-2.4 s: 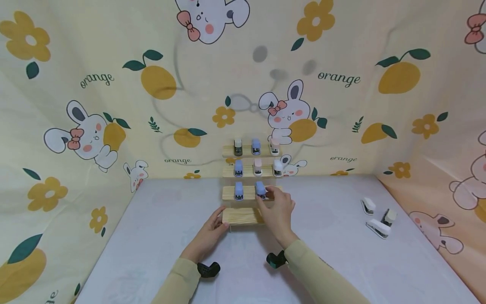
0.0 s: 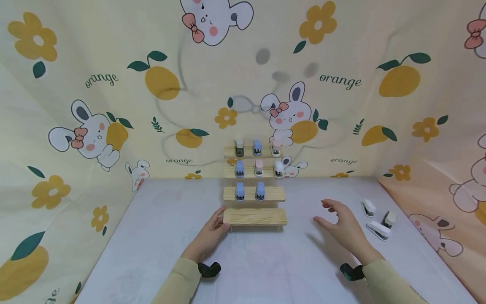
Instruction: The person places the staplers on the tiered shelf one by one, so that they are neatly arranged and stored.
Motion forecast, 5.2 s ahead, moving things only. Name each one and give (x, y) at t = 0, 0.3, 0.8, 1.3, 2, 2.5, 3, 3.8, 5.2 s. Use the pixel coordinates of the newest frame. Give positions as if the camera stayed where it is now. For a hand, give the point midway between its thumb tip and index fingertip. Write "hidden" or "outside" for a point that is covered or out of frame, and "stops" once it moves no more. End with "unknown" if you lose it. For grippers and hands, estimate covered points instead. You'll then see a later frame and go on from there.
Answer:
white stapler: (378, 230) (378, 230) (378, 230) (378, 230) (375, 228) (376, 228) (377, 229) (359, 223) (306, 202)
right hand: (321, 209) (339, 213) (362, 216) (370, 220) (374, 225) (375, 226) (378, 229) (358, 220) (305, 202)

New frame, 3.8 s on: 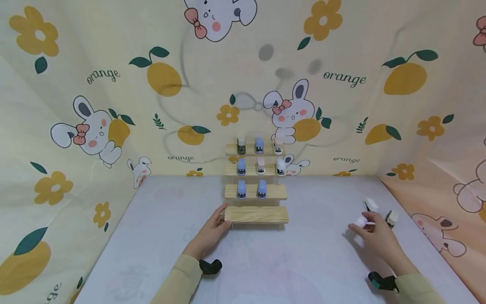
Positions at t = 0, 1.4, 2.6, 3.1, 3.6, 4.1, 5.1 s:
white stapler: (361, 222) (308, 201) (283, 190) stops
right hand: (360, 219) (307, 200) (284, 189) stops

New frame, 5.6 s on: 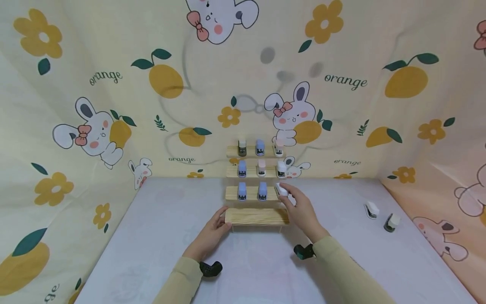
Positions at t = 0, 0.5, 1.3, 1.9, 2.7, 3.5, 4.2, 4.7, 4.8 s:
white stapler: (371, 209) (371, 209) (371, 209) (371, 209) (369, 205) (368, 205) (364, 207) (343, 207) (334, 207)
right hand: (283, 190) (282, 190) (348, 195) (367, 198) (375, 201) (373, 204) (369, 206) (345, 206) (336, 205)

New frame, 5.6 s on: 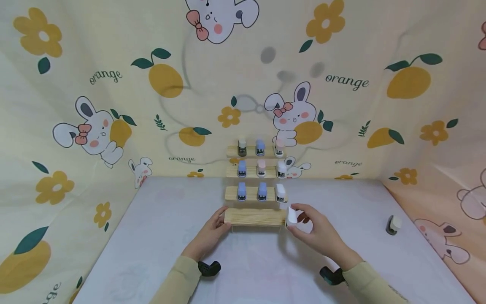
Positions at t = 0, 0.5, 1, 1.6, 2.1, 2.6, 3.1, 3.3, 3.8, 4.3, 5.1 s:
white stapler: (292, 216) (274, 220) (248, 216) (243, 213) stops
right hand: (294, 217) (276, 219) (252, 216) (245, 212) (250, 216) (285, 219) (323, 214) (339, 208) (381, 206) (394, 212) (399, 213)

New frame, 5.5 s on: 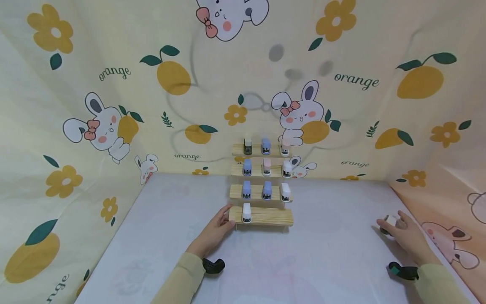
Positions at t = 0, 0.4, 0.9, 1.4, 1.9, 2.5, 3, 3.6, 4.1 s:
cream and dark green mini stapler: (390, 223) (388, 223) (389, 223) (362, 213) (330, 215) (289, 224) (272, 217) stops
right hand: (396, 215) (394, 219) (393, 220) (364, 212) (331, 215) (291, 224) (275, 219) stops

